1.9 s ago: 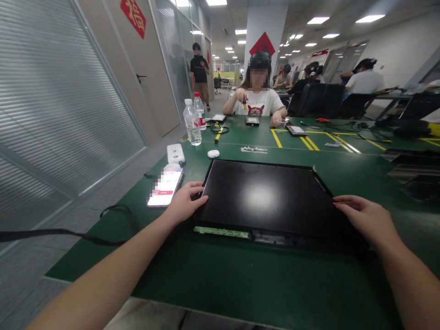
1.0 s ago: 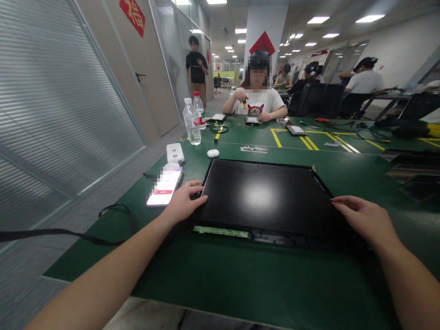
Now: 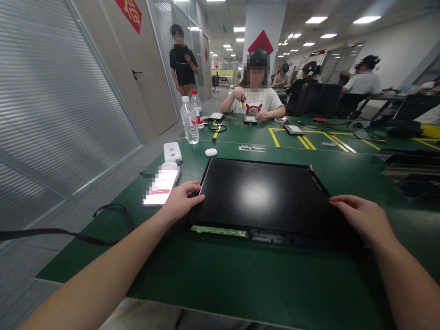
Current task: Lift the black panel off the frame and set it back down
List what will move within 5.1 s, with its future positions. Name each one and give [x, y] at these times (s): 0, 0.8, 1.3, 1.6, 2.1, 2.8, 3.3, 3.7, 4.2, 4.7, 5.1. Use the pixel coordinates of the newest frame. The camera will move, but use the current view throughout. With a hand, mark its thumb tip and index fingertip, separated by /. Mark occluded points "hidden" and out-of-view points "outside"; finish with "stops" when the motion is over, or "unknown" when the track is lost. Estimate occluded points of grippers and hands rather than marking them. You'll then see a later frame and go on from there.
left hand: [207, 197]/[204, 193] [207, 196]/[204, 192] [207, 197]/[204, 193] [207, 197]/[203, 194] [207, 199]/[204, 196] [205, 198]/[204, 195] [210, 216]/[208, 201] [205, 223]/[206, 208] [205, 222]/[203, 212] [209, 211]/[207, 205] [204, 191]/[207, 185]

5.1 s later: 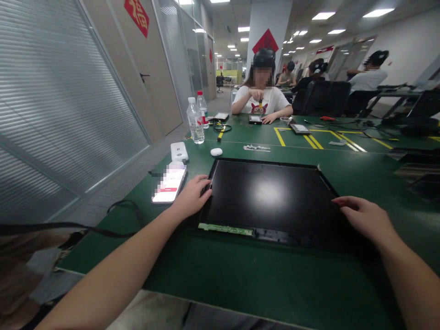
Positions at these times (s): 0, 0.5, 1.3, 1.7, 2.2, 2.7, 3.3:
left hand: [211, 190]/[213, 184] [207, 189]/[215, 185] [207, 188]/[214, 183] [206, 190]/[209, 186] [206, 187]/[214, 181] [207, 182]/[206, 173] [209, 182]/[206, 175]

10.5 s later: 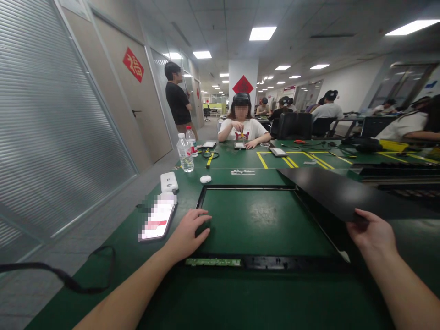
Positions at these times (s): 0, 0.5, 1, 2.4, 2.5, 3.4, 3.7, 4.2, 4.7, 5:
flat black panel: [344, 192] [292, 192] [267, 205] [256, 211] [256, 211] [257, 214] [257, 214] [256, 214] [257, 216] [257, 217]
left hand: [206, 229]/[213, 220] [200, 209]/[206, 202] [190, 214]/[198, 198] [201, 226]/[201, 210] [201, 226]/[202, 210] [202, 227]/[201, 212] [202, 226]/[202, 210] [206, 217]/[202, 205] [207, 222]/[204, 210] [206, 226]/[205, 213]
right hand: [349, 213]/[361, 210] [350, 214]/[350, 204] unknown

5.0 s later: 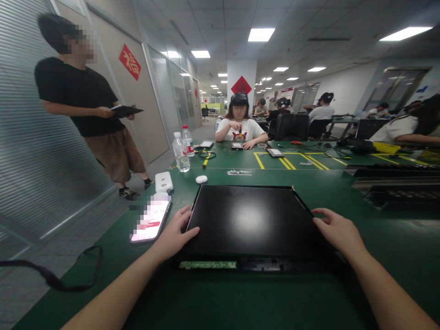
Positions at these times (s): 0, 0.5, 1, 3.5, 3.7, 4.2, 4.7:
left hand: [201, 227]/[200, 214] [201, 232]/[199, 218] [200, 231]/[199, 218] [194, 234]/[198, 214] [194, 213]/[195, 202] [190, 221]/[192, 216] [193, 213]/[197, 210]

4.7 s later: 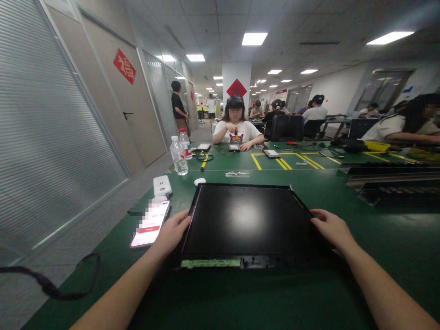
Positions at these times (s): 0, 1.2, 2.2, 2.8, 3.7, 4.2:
left hand: [193, 216]/[197, 213] [194, 218]/[191, 208] [200, 216]/[201, 214] [206, 223]/[202, 214] stops

